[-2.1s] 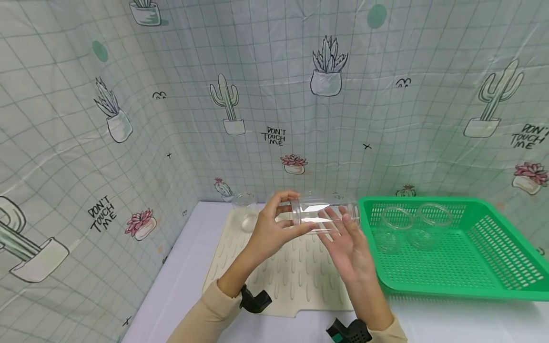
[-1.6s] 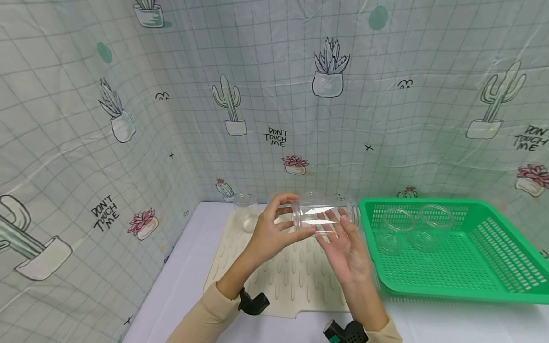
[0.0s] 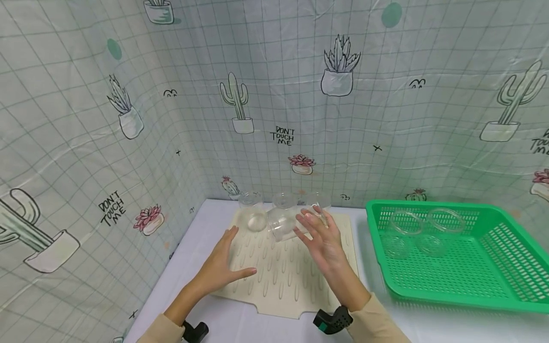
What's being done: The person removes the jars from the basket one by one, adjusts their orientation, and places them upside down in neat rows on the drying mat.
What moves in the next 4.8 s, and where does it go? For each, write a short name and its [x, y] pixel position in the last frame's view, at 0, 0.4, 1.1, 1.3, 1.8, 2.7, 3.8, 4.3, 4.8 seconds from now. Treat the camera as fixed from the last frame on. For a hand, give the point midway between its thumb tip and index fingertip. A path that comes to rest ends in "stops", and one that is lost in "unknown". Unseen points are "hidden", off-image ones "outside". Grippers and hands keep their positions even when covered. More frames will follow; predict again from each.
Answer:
clear plastic jar: [293, 222] [281, 224] [265, 229] [258, 233] [248, 239] [243, 243] stops
left hand: [249, 246] [245, 261] [241, 270] unknown
right hand: [314, 210] [300, 212] [271, 218] [262, 220] [248, 228] [244, 232] [265, 211] [305, 193] [365, 182]

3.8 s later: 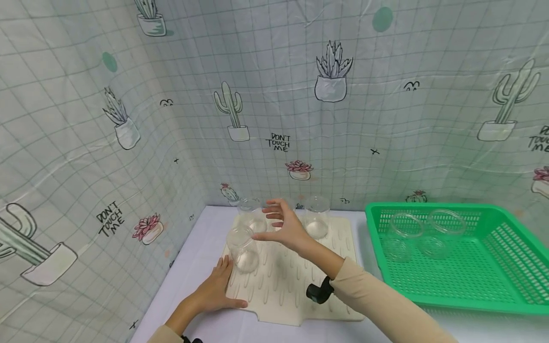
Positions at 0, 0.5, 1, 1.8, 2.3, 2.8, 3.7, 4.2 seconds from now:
right hand: [262, 217] [302, 198] [361, 186] [437, 192] [456, 206] [452, 220] [435, 226] [444, 222]

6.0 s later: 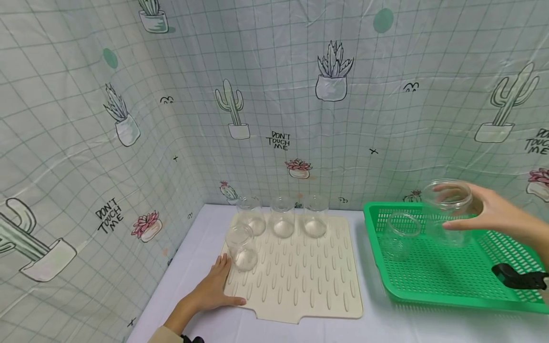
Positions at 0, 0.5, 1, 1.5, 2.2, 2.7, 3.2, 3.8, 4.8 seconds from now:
clear plastic jar: [446, 212] [418, 214] [391, 221] [366, 222] [338, 227] [333, 231] [335, 237] [337, 238] [338, 231]
left hand: [240, 276] [239, 272] [229, 256] [237, 233] [298, 225] [323, 225] [329, 231] [327, 232] [320, 226]
right hand: [437, 205] [406, 209] [381, 220] [360, 225] [337, 227] [332, 233] [330, 240] [328, 241] [364, 218]

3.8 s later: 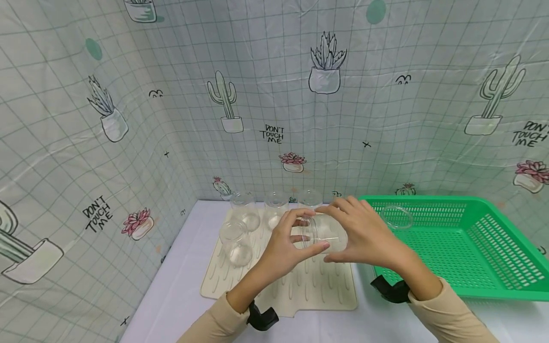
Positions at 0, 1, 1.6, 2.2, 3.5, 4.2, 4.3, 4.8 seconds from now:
clear plastic jar: [332, 232] [333, 225] [334, 223] [335, 225] [312, 218] [297, 217] [295, 218] [286, 223]
left hand: [322, 226] [315, 221] [316, 220] [316, 221] [233, 215] [228, 242] [228, 246] [233, 259]
right hand: [322, 236] [358, 212] [355, 222] [352, 223] [325, 202] [309, 207] [306, 208] [294, 212]

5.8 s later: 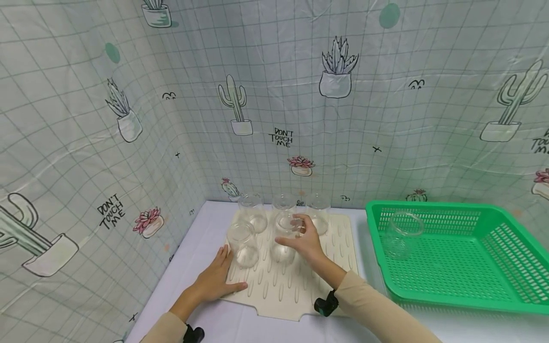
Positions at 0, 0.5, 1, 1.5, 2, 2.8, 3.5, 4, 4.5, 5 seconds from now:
right hand: [286, 225] [282, 228] [280, 229] [280, 228] [295, 212] [359, 187] [400, 191] [410, 204] [413, 220] [406, 228]

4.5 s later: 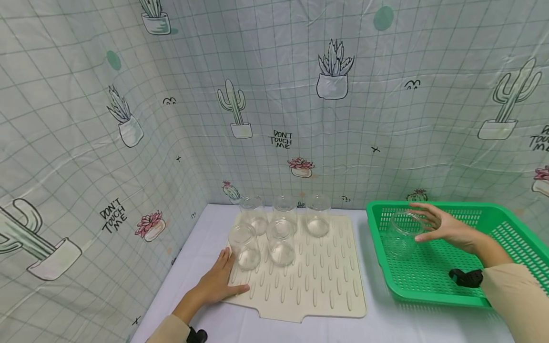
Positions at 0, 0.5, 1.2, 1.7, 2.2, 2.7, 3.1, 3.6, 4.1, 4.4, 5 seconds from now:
clear plastic jar: [403, 235] [404, 235] [405, 236] [412, 230] [425, 220] [430, 213] [424, 207] [409, 205] [394, 205] [382, 206] [363, 210]
right hand: [413, 219] [407, 228] [402, 231] [409, 224] [421, 215] [423, 207] [417, 203] [401, 202] [384, 204] [374, 207] [357, 211]

